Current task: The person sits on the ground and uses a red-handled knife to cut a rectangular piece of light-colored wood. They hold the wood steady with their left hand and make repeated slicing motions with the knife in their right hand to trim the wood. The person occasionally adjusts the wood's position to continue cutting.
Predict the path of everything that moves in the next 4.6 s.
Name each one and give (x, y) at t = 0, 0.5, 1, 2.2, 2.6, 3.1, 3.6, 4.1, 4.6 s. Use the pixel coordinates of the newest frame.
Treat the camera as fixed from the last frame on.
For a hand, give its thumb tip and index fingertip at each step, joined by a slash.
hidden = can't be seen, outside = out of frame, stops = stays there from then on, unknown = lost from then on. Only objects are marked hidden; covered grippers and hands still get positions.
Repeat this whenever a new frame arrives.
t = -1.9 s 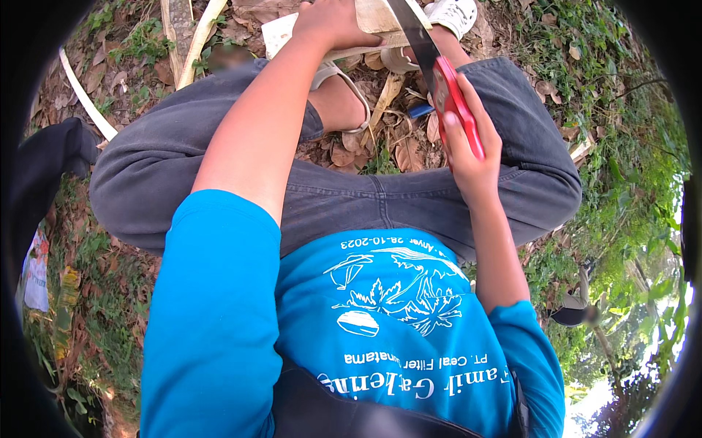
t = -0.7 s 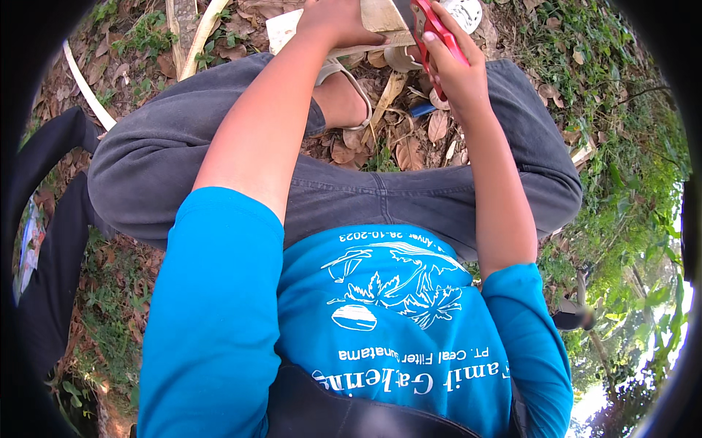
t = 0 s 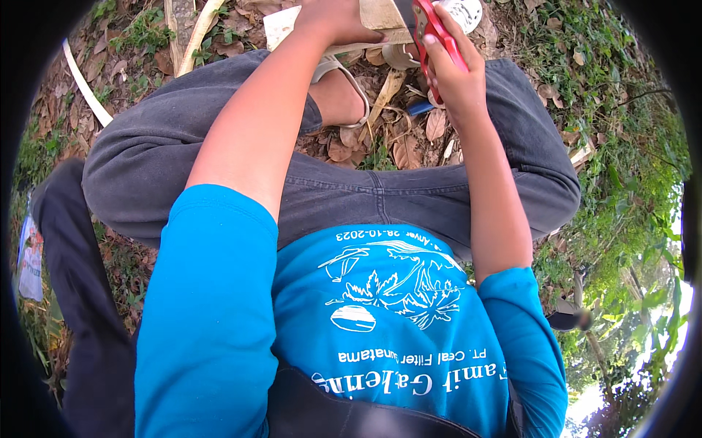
red-handled hand saw: (414, 15) (420, 11) (425, 41) (542, 16) (624, 119) hidden (629, 56) (600, 59) (608, 85)
rectangular pale wood block: (336, 22) (340, 19) (332, 23) (343, 14) (334, 7) (394, 20) (397, 60) (387, 58) (387, 58)
left hand: (379, 35)/outside (379, 33)/outside (378, 34)/outside (371, 36)/outside (359, 29)/outside (418, 45)/outside (408, 63)/(390, 31) outside outside
right hand: (429, 38)/(436, 9) (429, 33)/(437, 9) (449, 89)/(458, 57) (560, 97)/(567, 60) (610, 204)/(626, 161) unknown

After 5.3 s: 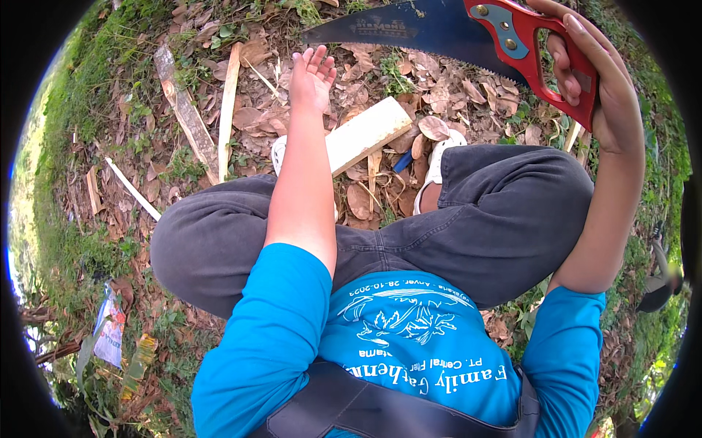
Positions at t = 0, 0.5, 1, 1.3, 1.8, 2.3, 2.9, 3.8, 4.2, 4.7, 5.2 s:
red-handled hand saw: (455, 31) (438, 38) (511, 57) (535, 78) (536, 80) (574, 77) (559, 54) hidden hidden (546, 25) (487, 41)
rectangular pale wood block: (360, 136) (360, 136) (360, 136) (360, 136) (360, 136) (354, 132) (380, 137) (319, 99) (316, 102) (322, 100) (317, 105)
left hand: (295, 54)/(310, 52) (285, 60)/(297, 63) (310, 43)/(321, 46) (363, 30)/(376, 34) (377, 42)/(383, 46) (375, 95)/(351, 83) (389, 143)/(367, 122) (332, 108)/(321, 80) (315, 111)/(313, 79) (329, 105)/(318, 69) (462, 36)/(466, 13)
right hand: (566, 15)/(538, 2) (555, 9)/(526, 2) (556, 22)/(542, 26) (584, 68)/(576, 71) (590, 72)/(585, 76) (603, 28)/(592, 26) unknown

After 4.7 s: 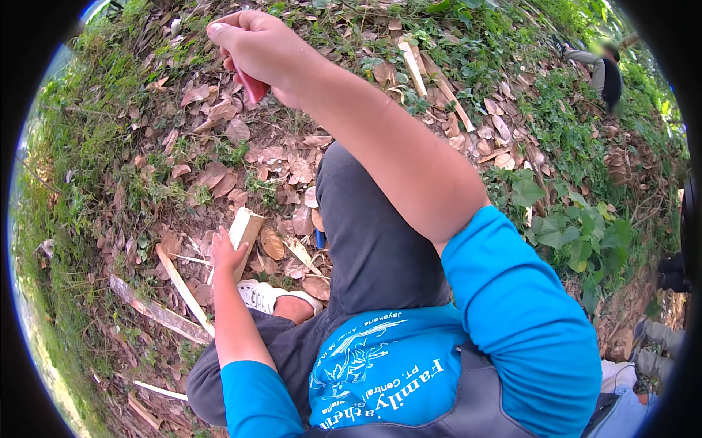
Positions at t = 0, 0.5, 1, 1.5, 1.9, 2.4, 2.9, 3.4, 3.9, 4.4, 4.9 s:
red-handled hand saw: (250, 83) (241, 140) (115, 244) (159, 358) (145, 305) (151, 306) (158, 317) (159, 318) (162, 311) stops
wooden paddle with bark and a carved handle: (414, 68) (414, 68) (406, 64) (403, 62) (377, 51) (249, 124) (269, 161) (255, 150) (258, 151) (257, 153) (251, 169)
left hand: (245, 242)/(217, 224) (242, 142)/(229, 125) (111, 264)/(108, 252) (159, 377)/(148, 364) (148, 321)/(137, 314) (154, 313)/(145, 307) (162, 317)/(154, 311) (165, 320)/(155, 312) (166, 321)/(155, 313) (166, 319)/(157, 312) (168, 316)/(158, 308)
right hand: (215, 37)/(210, 46) (228, 85)/(221, 97) (398, 87)/(405, 88) (399, 84)/(411, 88) (398, 57)/(399, 64) (267, 89)/(278, 93) (303, 130)/(299, 133) (291, 127)/(303, 138) (289, 150)/(302, 136) (292, 152)/(298, 140) (287, 152)/(287, 139)

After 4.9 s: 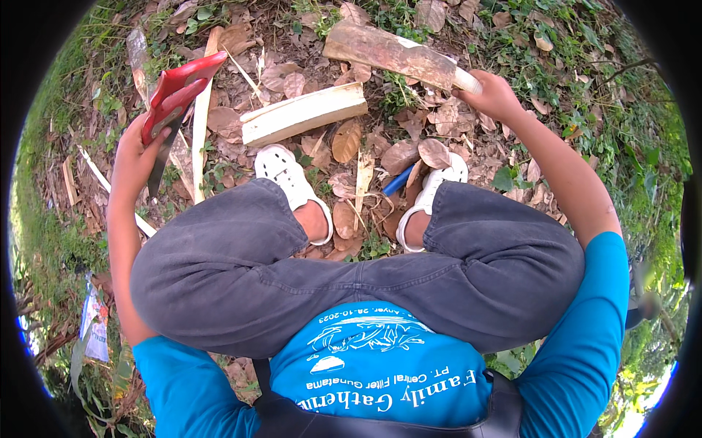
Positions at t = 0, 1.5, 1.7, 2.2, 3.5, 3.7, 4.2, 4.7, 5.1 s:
red-handled hand saw: (162, 123) (550, 79) (570, 88) (538, 79) (530, 86) (528, 87) (518, 72) (492, 33) (487, 36)
rectangular pale wood block: (305, 114) (370, 67) (390, 64) (384, 87) (414, 77) (405, 92) (399, 94) (303, 77) (287, 65)
wooden paddle with bark and a carved handle: (399, 55) (377, 79) stops
left hand: (164, 130)/(158, 110) (361, 82)/(380, 46) (383, 79)/(407, 45) (355, 83)/(353, 31) (393, 86)/(396, 38) (368, 89)/(356, 51) (362, 87)/(347, 68) (268, 66)/(268, 73) (249, 61)/(250, 64)
right hand: (457, 92)/(465, 80) (572, 54)/(567, 33) (590, 58)/(587, 38) (548, 64)/(544, 44) (539, 72)/(533, 57) (535, 70)/(528, 55) (531, 70)/(522, 54) (519, 61)/(517, 49) (508, 60)/(508, 55)

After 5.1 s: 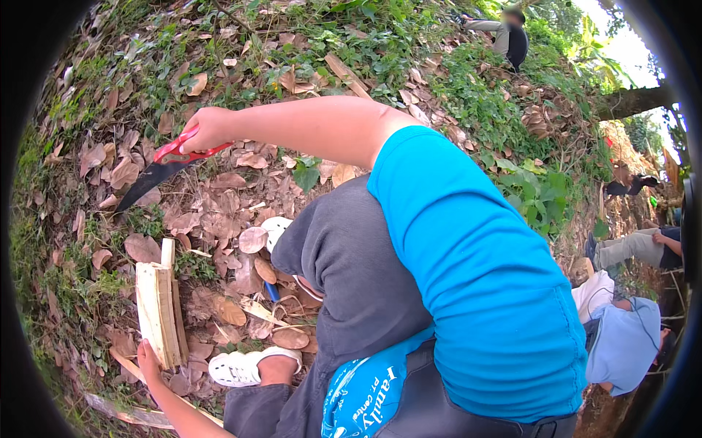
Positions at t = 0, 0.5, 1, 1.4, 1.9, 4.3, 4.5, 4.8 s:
red-handled hand saw: (162, 166) (184, 188) (182, 198) (164, 191) (186, 296) (199, 299) (202, 306) (199, 311)
rectangular pale wood block: (158, 314) (158, 295) (161, 291) (154, 293) (162, 300) (165, 318) stops
left hand: (144, 340)/(148, 339) (179, 316)/(139, 307) (183, 310)/(139, 298) (187, 315)/(145, 305) (191, 312)/(155, 311) unknown
right hand: (184, 155)/(185, 146) (221, 184)/(218, 179) (220, 191)/(222, 188) (198, 174)/(171, 157) (224, 292)/(203, 282) (242, 292)/(227, 289) (242, 300)/(226, 297) (237, 306)/(222, 305)

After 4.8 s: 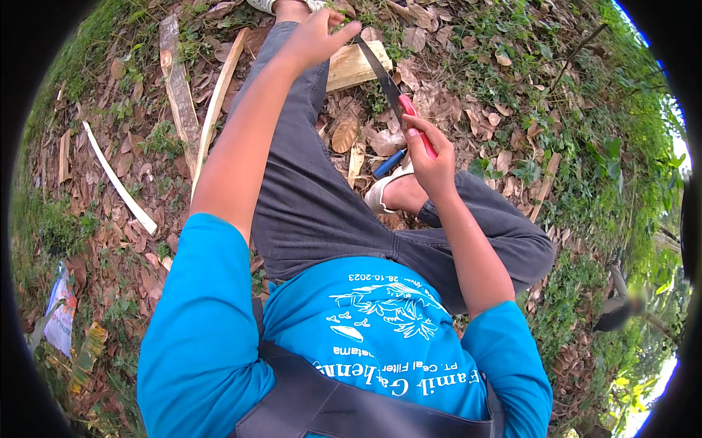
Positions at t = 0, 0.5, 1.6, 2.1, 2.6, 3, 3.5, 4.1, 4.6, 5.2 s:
red-handled hand saw: (395, 96) (396, 89) (391, 79) (391, 85) (393, 85) (384, 75) (391, 81) (382, 61) (403, 104) (398, 99)
rectangular pale wood block: (344, 68) (353, 69) (353, 64) (348, 53) (348, 53) (354, 63) stops
left hand: (357, 31)/(341, 15) (353, 58)/(342, 53) (354, 46)/(348, 48) unknown
right hand: (411, 130)/(406, 116) (413, 131)/(408, 117) (408, 123)/(417, 97) (411, 125)/(416, 106) (409, 124)/(416, 104) (398, 114)/(407, 89) (403, 125)/(412, 101) (392, 98)/(401, 77) (421, 157)/(430, 125) (416, 144)/(424, 115)

